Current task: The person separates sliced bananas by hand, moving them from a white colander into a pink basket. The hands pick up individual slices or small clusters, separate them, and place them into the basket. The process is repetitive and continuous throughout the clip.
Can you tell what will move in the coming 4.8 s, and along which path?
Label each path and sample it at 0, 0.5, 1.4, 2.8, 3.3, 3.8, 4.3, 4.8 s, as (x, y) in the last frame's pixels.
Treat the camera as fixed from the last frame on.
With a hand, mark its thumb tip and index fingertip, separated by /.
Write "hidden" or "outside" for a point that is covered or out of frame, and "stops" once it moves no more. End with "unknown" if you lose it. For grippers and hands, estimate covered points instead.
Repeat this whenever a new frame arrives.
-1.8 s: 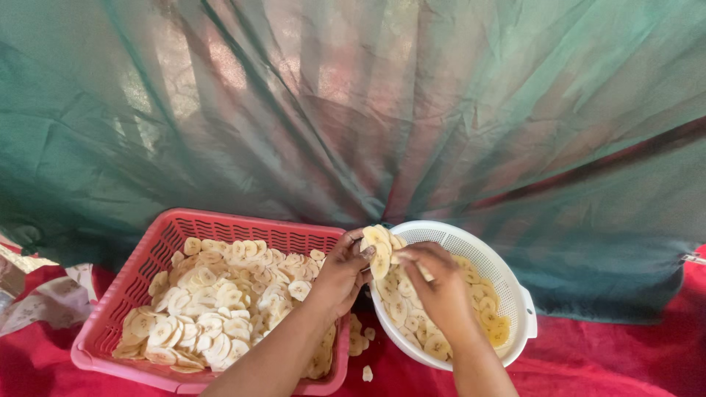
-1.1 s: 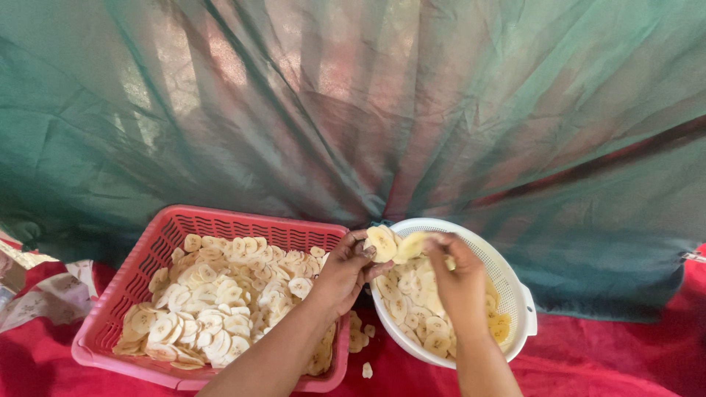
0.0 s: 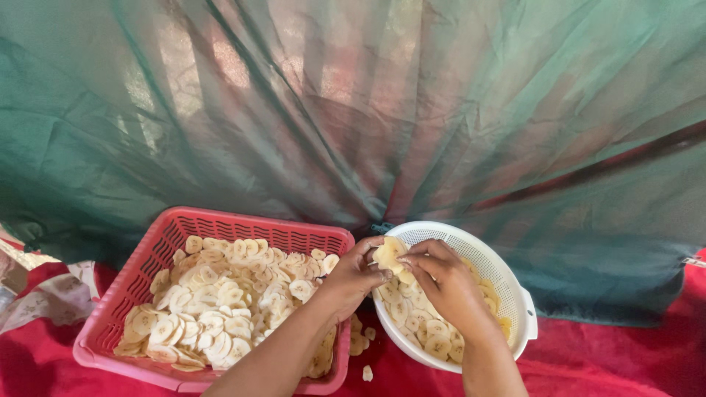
left hand: (390, 274)/(391, 241) (379, 272)/(389, 248) (375, 263)/(382, 245) (372, 258)/(374, 237) (382, 268)/(377, 235) (371, 258)/(367, 232) (386, 269)/(391, 261) (389, 267)/(390, 260)
right hand: (410, 268)/(403, 260) (457, 241)/(460, 227) (443, 246)/(460, 229) (439, 246)/(441, 240) (396, 274)/(395, 261) (439, 248)/(440, 238) (416, 256)/(414, 246) (402, 266)/(400, 248)

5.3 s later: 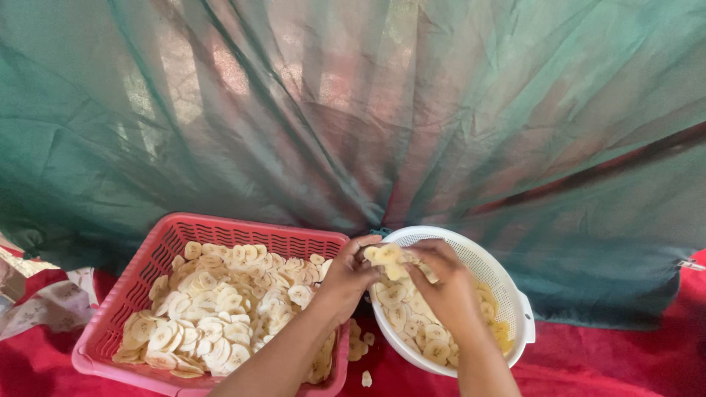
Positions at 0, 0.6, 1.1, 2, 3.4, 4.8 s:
left hand: (383, 272)/(380, 241) (388, 280)/(380, 235) (381, 265)/(373, 234) (385, 272)/(376, 235) (375, 260)/(388, 251) (390, 269)/(389, 264)
right hand: (407, 269)/(407, 250) (404, 275)/(395, 259) (428, 251)/(433, 239) (410, 260)/(407, 243) (400, 269)/(398, 256) (406, 263)/(402, 254)

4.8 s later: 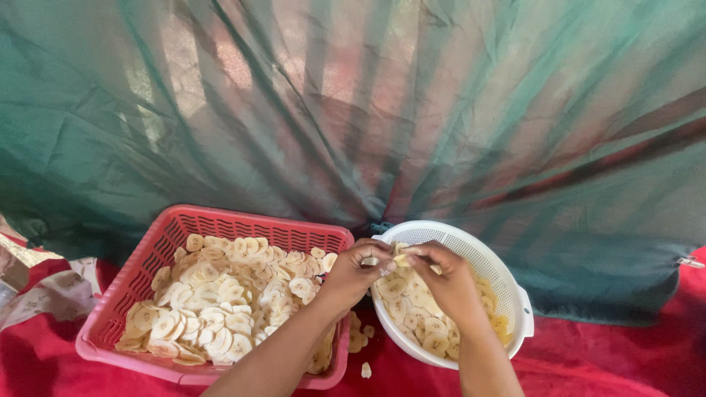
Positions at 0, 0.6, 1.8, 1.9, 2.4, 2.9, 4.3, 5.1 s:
clump of banana slices: hidden (328, 269) (324, 253) (344, 252) (391, 256) (390, 264) (388, 261) (389, 267)
left hand: (393, 266)/(393, 262) (327, 287)/(326, 268) (330, 249)/(334, 245) (349, 250)/(353, 246) (396, 250)/(401, 249) (394, 256)/(404, 255) (397, 255)/(401, 254) (400, 256)/(405, 259)
right hand: (410, 261)/(405, 251) (438, 244)/(440, 235) (421, 255)/(419, 240) (409, 267)/(405, 245) (421, 250)/(414, 240) (409, 257)/(410, 244) (439, 245)/(436, 232) (403, 269)/(398, 246)

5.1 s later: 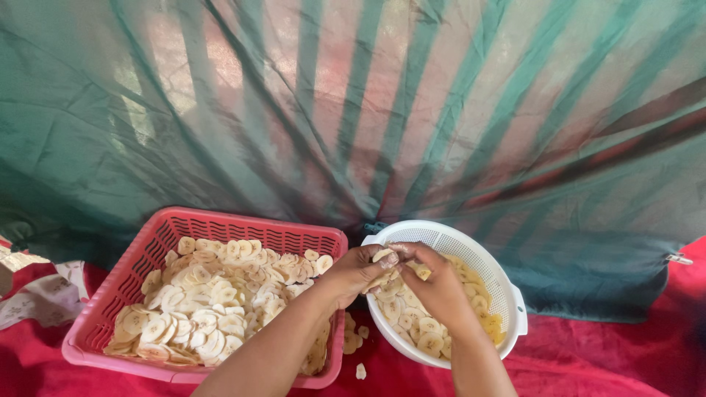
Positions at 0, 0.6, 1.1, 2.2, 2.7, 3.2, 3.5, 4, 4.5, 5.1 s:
clump of banana slices: (383, 268) (385, 264) (385, 267) (386, 265) (384, 258) stops
left hand: (394, 256)/(398, 259) (385, 255)/(395, 254) (384, 252)/(394, 256) (387, 252)/(396, 257) (367, 253)/(382, 229) (374, 267)/(384, 225) (375, 270)/(386, 227) (378, 268)/(383, 226) (378, 272)/(384, 228) (378, 262)/(382, 224)
right hand: (397, 270)/(392, 246) (402, 263)/(400, 243) (428, 244)/(432, 237) (417, 252)/(424, 241) (421, 251)/(423, 239) (395, 272)/(392, 261) (416, 254)/(416, 244) (394, 271)/(391, 256) (396, 273)/(391, 255) (427, 251)/(428, 237)

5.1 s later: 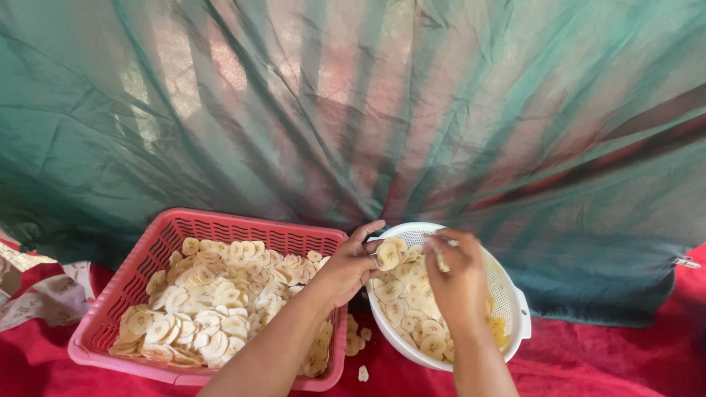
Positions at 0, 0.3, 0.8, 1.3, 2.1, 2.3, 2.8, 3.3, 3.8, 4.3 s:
clump of banana slices: (388, 254) (392, 249) (394, 251) (387, 246) (394, 248) (394, 249) (403, 251) (392, 248) (399, 253) (403, 252)
left hand: (380, 262)/(384, 225) (381, 268)/(386, 223) (383, 259)/(386, 227) (375, 251)/(384, 226) (383, 260)/(390, 229) (387, 259)/(392, 232) (389, 257)/(399, 249) (389, 252)/(395, 249) (384, 253)/(399, 245) (386, 261)/(390, 224)
right hand: (429, 251)/(430, 237) (395, 271)/(395, 251) (417, 255)/(413, 237) (396, 271)/(390, 258) (399, 267)/(400, 250) (403, 266)/(401, 253) (420, 252)/(420, 241) (444, 241)/(450, 235) (432, 244)/(432, 237) (403, 261)/(406, 249)

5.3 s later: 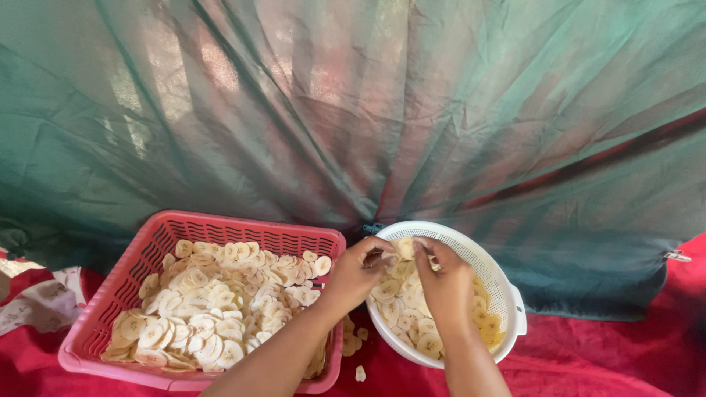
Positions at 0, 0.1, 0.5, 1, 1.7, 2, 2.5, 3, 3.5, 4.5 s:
left hand: (390, 261)/(391, 250) (394, 264)/(393, 254) (391, 266)/(395, 255) (386, 257)/(392, 253) (383, 253)/(389, 246) (386, 256)/(386, 245) (383, 249)/(388, 242) (381, 249)/(386, 248) (384, 258)/(397, 246) (380, 265)/(384, 231)
right hand: (416, 248)/(419, 237) (409, 253)/(411, 240) (404, 255)/(406, 243) (444, 243)/(442, 227) (423, 245)/(426, 235) (409, 258)/(405, 242) (412, 253)/(411, 241) (436, 243)/(438, 233) (419, 246)/(416, 231) (403, 256)/(405, 247)

